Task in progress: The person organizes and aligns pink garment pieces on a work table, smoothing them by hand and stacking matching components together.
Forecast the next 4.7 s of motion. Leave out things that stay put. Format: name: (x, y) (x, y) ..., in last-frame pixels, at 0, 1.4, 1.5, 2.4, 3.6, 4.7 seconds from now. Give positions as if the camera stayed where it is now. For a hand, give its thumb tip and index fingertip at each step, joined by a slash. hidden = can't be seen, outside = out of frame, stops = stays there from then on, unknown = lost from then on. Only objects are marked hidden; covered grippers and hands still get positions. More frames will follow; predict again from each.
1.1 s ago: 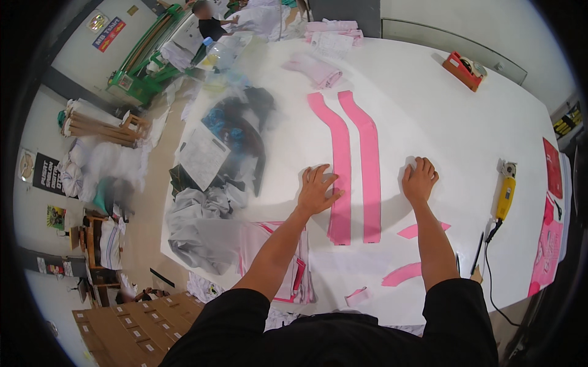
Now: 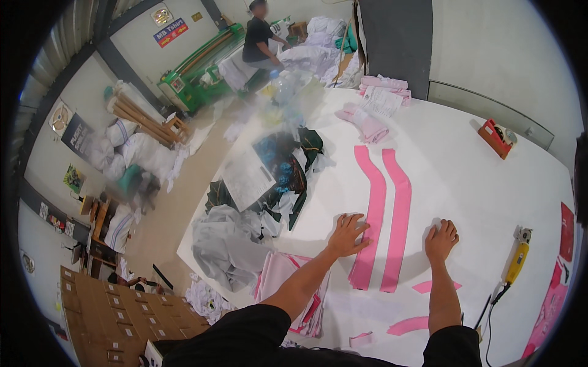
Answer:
left hand: (370, 241)/(368, 227) (368, 242)/(367, 226) (368, 242)/(366, 226) (370, 243)/(368, 220) (361, 235)/(365, 217) (360, 229)/(357, 213)

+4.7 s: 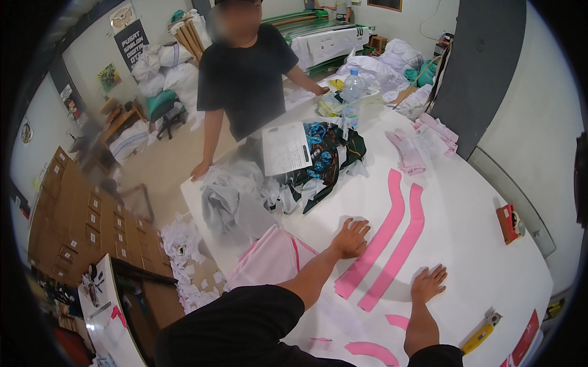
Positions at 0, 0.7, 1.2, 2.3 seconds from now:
left hand: (364, 243)/(368, 228) (362, 239)/(366, 222) (358, 235)/(358, 215) (359, 234)/(358, 214)

